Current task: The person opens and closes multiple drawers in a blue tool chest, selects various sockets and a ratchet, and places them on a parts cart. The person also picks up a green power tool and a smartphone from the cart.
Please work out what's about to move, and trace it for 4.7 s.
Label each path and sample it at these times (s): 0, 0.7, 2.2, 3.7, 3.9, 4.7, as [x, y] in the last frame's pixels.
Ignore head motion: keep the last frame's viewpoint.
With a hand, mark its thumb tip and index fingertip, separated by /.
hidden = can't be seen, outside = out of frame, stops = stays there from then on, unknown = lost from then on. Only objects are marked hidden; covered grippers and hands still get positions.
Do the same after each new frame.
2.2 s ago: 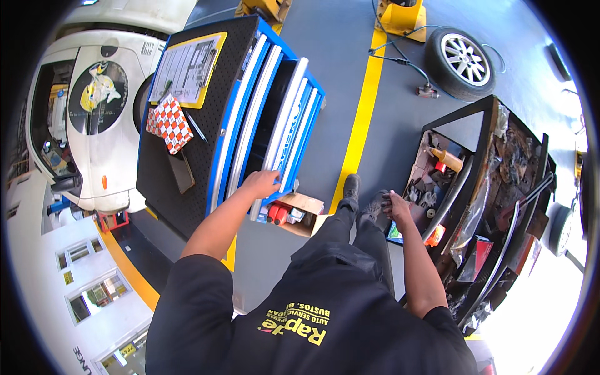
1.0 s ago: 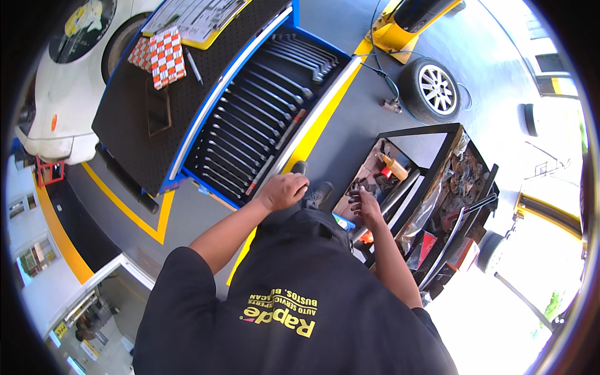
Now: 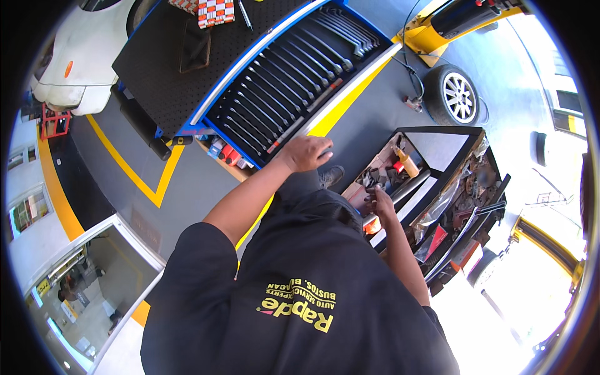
blue drawer of wrenches: [291, 84] [282, 59] stops
blue drawer of sockets and ratchets: [246, 54] [275, 41] [282, 94] [301, 103] [303, 100] [306, 42]
left hand: [330, 155]/[328, 147] [262, 107]/[259, 93] [359, 167]/[355, 161] [357, 171]/[351, 161] [332, 146]/[329, 136] [256, 73]/[255, 70]
right hand: [378, 186]/[367, 191] [375, 174]/[361, 177] [378, 200]/[363, 201] [382, 198]/[367, 197] [392, 188]/[371, 181] [371, 231]/[360, 221]

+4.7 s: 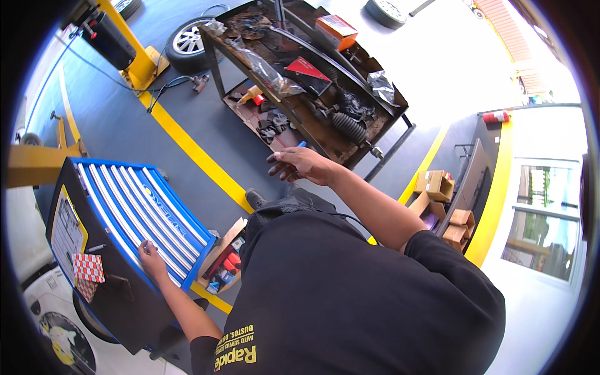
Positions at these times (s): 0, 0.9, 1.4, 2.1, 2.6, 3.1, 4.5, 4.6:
blue drawer of sockets and ratchets: [108, 214] [120, 241] stops
left hand: [148, 243]/[146, 242] [319, 138]/[314, 127] [318, 149]/[294, 136] [232, 210]/[230, 206] [209, 234]/[209, 230] [214, 231]/[213, 228] [224, 237]/[223, 236] [225, 237]/[224, 237]
right hand: [276, 153]/[270, 163] [399, 194]/[388, 192] [415, 204]/[406, 201] [336, 149]/[330, 141] [322, 140]/[319, 131] [311, 132]/[324, 136] [314, 134]/[318, 134] [314, 135]/[317, 134]

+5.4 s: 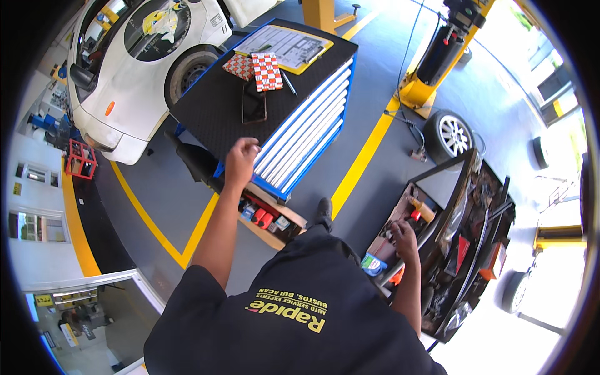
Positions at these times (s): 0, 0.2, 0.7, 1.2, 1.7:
smartphone: [254, 103] [254, 102] [254, 99] [232, 104] [376, 33]
left hand: [256, 147]/[256, 143] [258, 112]/[240, 103] [277, 113]/[245, 94] [227, 120]/[220, 120] [379, 48]/[368, 49]
right hand: [393, 226]/[392, 228] [398, 202]/[397, 204] [387, 164]/[384, 161] [396, 139]/[392, 138] [419, 79]/[416, 81]

